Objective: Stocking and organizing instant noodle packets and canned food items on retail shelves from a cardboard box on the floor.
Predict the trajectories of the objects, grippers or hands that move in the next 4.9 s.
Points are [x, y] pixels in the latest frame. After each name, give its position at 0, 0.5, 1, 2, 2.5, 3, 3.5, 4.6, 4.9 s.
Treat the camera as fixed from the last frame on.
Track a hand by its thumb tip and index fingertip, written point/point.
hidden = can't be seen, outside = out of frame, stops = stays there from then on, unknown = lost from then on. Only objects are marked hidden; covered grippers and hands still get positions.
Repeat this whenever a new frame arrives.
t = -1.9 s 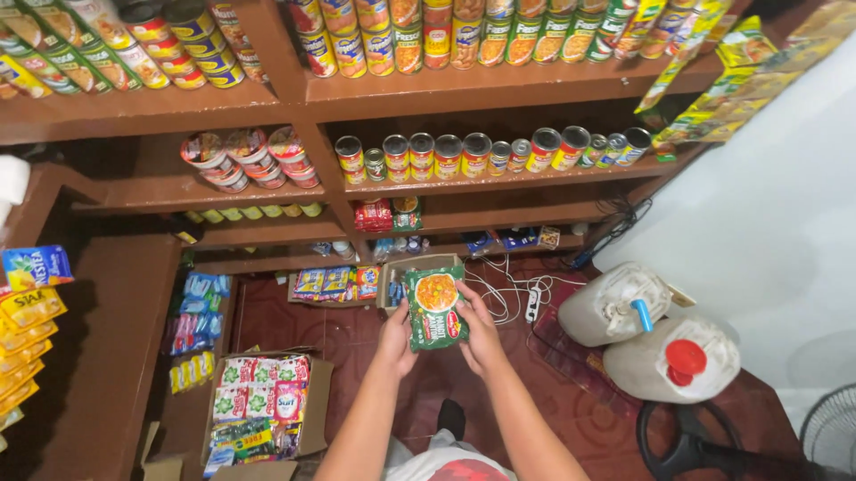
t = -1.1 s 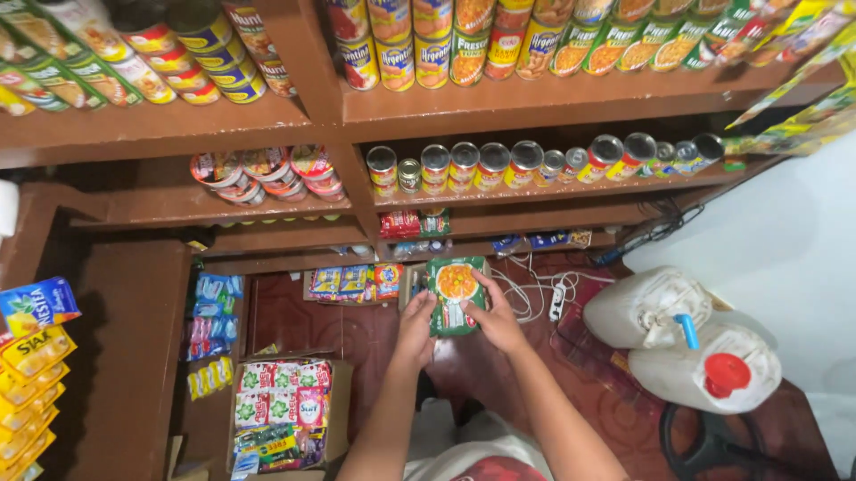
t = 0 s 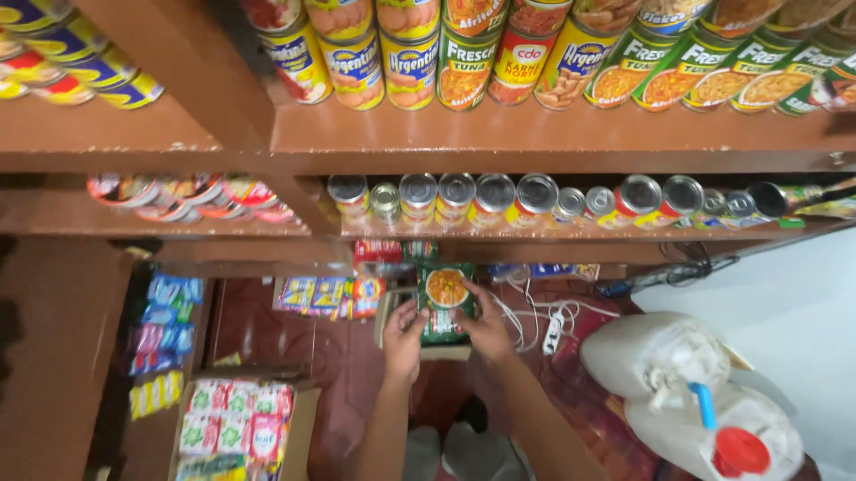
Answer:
green pancit canton noodle packet: [445, 302] [441, 264] [432, 239] [425, 242] [422, 240] [414, 230] stops
left hand: [426, 310]/[418, 297] [432, 298]/[419, 278] [433, 303]/[424, 286] [435, 311]/[426, 290] [430, 309]/[419, 293] [421, 301]/[417, 300] [412, 300]/[412, 297] [389, 307]/[398, 289] [361, 318]/[375, 295]
right hand: [451, 309]/[463, 277] [444, 284]/[455, 256] [437, 259]/[444, 238] [437, 257]/[441, 238] [437, 258]/[441, 237] [440, 282]/[450, 255] [438, 298]/[449, 266] [419, 310]/[429, 282] [406, 318]/[410, 286]

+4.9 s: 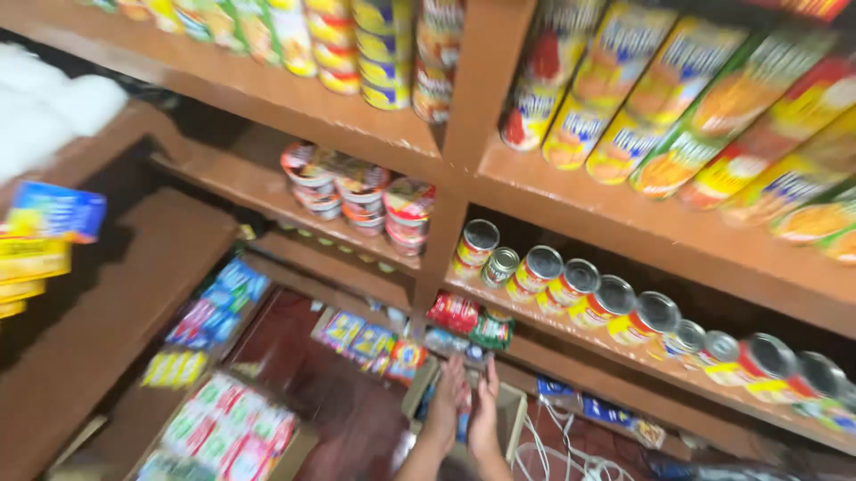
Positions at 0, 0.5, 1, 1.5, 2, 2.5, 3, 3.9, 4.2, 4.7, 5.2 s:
left hand: [441, 365]/[454, 352] [347, 402]/[336, 375] outside outside outside unknown
right hand: [485, 381]/[492, 356] [447, 399]/[426, 371] outside outside outside outside outside outside outside outside outside

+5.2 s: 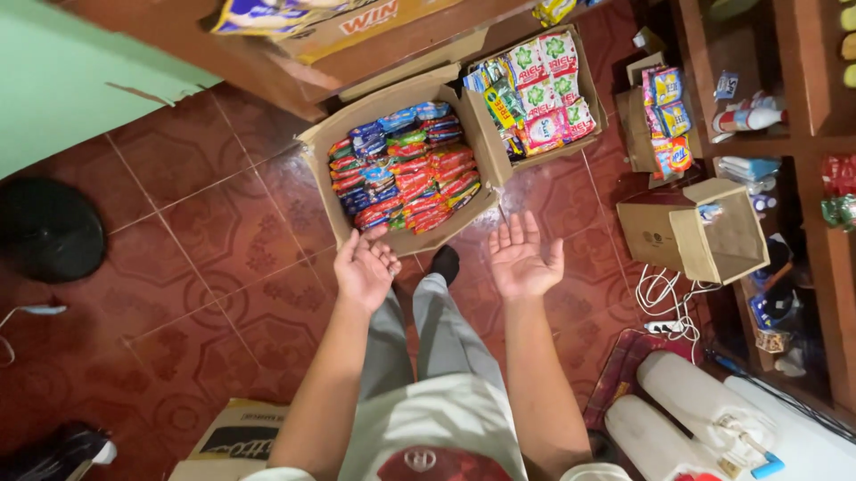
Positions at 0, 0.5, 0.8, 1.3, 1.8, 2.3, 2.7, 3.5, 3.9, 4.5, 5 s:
left hand: [352, 233]/[379, 233] [424, 219]/[425, 219] [463, 207]/[453, 199] [448, 188]/[448, 187] [439, 205]/[437, 197] [378, 189]/[381, 179] [370, 174]/[372, 167] [353, 161]/[353, 156] [359, 165]/[361, 158] [386, 224]/[393, 206] [372, 202]/[389, 196]
right hand: [563, 239]/[529, 215] [510, 183]/[483, 175] [489, 148]/[464, 153] [470, 149]/[460, 159] [449, 161]/[450, 164] [442, 176]/[447, 172] [438, 179]/[442, 167] [408, 195]/[401, 172] [405, 193]/[401, 173] [401, 193]/[399, 177] [399, 232]/[398, 230]

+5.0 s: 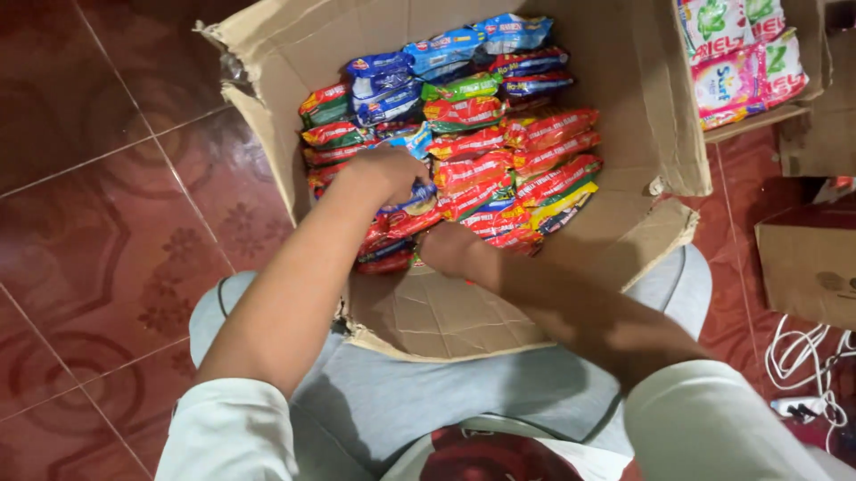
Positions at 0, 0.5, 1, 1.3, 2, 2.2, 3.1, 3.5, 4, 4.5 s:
green pancit canton noodle packet: hidden hidden [439, 207] [444, 149] [451, 105] [491, 114] [392, 73] [452, 103] [489, 96] [476, 108]
left hand: [393, 196]/[427, 187] [410, 194]/[428, 190] [440, 178]/[442, 184] [453, 86]/[479, 136] [432, 73]/[440, 86] [436, 82]/[454, 111] [340, 8]/[344, 31] [399, 31]/[388, 48] [355, 27]/[371, 57] [414, 53]/[408, 88]
right hand: [437, 260]/[434, 255] [431, 252]/[431, 251] [475, 168]/[471, 169] [506, 104]/[502, 98] [472, 130]/[477, 109] [569, 95]/[523, 82] [534, 78]/[483, 86] [520, 80]/[483, 96] [566, 82]/[523, 87] [545, 86]/[519, 110]

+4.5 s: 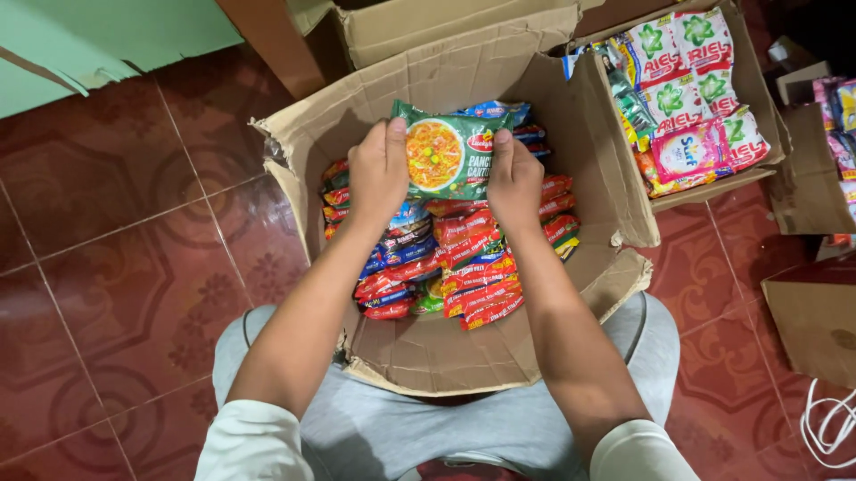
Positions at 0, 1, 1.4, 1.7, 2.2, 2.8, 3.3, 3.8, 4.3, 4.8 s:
green pancit canton noodle packet: [449, 155] [468, 138] [554, 130] [600, 141] hidden hidden hidden hidden hidden hidden
left hand: [396, 122]/[396, 145] [361, 121]/[429, 94] [427, 116]/[521, 87] [450, 146]/[550, 109] unknown
right hand: [503, 132]/[489, 151] [570, 109]/[503, 84] [637, 96]/[579, 72] [716, 88]/[640, 58] unknown

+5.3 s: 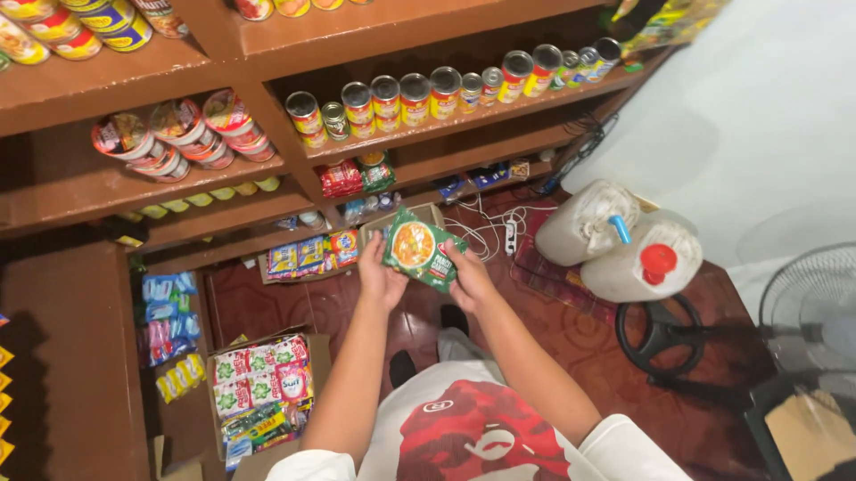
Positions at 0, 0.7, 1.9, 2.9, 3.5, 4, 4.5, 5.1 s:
green pancit canton noodle packet: [424, 250] [422, 231] [391, 193] [366, 168] stops
left hand: [375, 235]/[397, 233] [393, 199]/[411, 199] [377, 203]/[369, 194] [385, 217]/[367, 203] [383, 217]/[367, 205] [381, 221]/[368, 211] [373, 225]/[367, 215] [359, 237]/[359, 225]
right hand: [451, 241]/[436, 241] [432, 192]/[424, 191] [393, 199]/[393, 177] [373, 191]/[377, 165] [379, 194]/[382, 169] [382, 195]/[392, 165] [390, 220]/[397, 198] [369, 235]/[362, 222]

